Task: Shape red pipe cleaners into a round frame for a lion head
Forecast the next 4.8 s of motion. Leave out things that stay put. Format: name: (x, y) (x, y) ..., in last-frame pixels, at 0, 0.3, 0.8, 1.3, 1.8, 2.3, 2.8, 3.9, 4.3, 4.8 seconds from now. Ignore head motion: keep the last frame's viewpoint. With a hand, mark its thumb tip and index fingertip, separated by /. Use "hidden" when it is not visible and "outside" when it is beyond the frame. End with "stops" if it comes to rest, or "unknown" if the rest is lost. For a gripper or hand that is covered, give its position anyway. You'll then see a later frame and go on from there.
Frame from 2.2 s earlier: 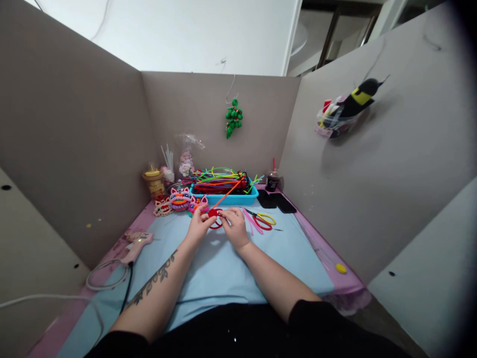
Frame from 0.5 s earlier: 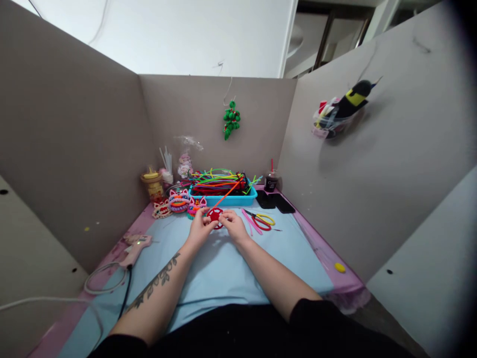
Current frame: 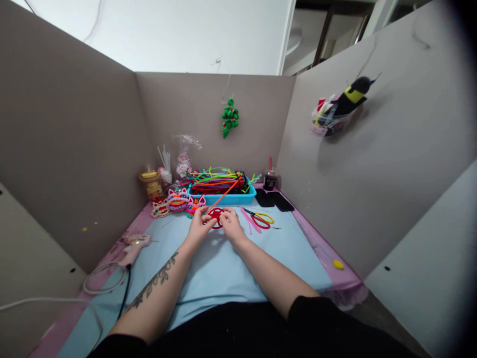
left hand: (217, 219)/(209, 208) (215, 216)/(208, 210) (217, 218)/(211, 212) (215, 217)/(209, 209) (217, 220)/(210, 209) (217, 221)/(210, 208) (213, 218)/(210, 209) (213, 215)/(209, 208) (209, 213)/(206, 207) (209, 213)/(206, 206)
right hand: (220, 215)/(219, 220) (218, 216)/(217, 216) (218, 215)/(217, 219) (220, 215)/(219, 217) (219, 217)/(219, 221) (219, 216)/(219, 219) (220, 215)/(220, 216) (219, 218)/(217, 216) (250, 206)/(248, 207) (246, 219)/(244, 216)

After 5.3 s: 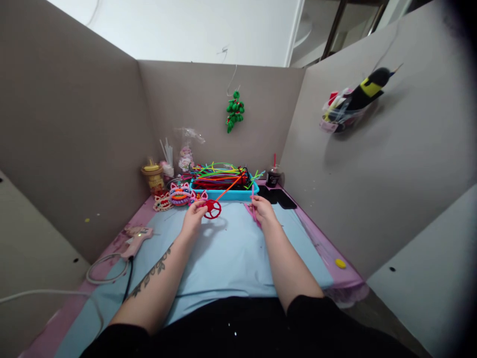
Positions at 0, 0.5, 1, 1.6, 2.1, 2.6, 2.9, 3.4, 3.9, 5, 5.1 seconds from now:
short pink pipe cleaner: (253, 207) (229, 204) (223, 212) hidden hidden hidden hidden hidden hidden hidden hidden
left hand: (208, 207)/(205, 203) (211, 209)/(207, 204) (214, 211)/(211, 206) (216, 212)/(212, 208) stops
right hand: (248, 200)/(247, 199) (230, 207)/(229, 207) (224, 213)/(221, 215) (224, 213)/(221, 215) (224, 214)/(222, 216) (224, 214)/(221, 217) (220, 215)/(219, 216) stops

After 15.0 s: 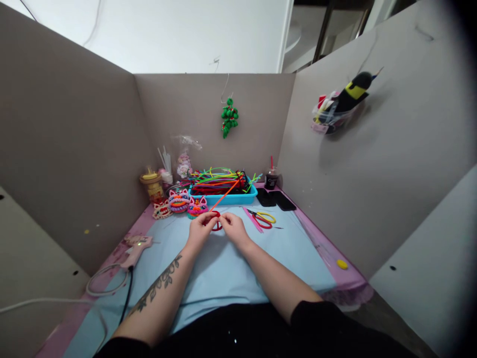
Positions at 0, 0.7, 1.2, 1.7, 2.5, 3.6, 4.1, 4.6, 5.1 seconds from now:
right hand: (221, 218)/(218, 222) (220, 218)/(220, 223) (222, 216)/(222, 222) (220, 218)/(221, 222) (224, 218)/(222, 222) (224, 219)/(222, 218) (225, 218)/(223, 221) (225, 216)/(223, 218) (231, 212)/(229, 214)

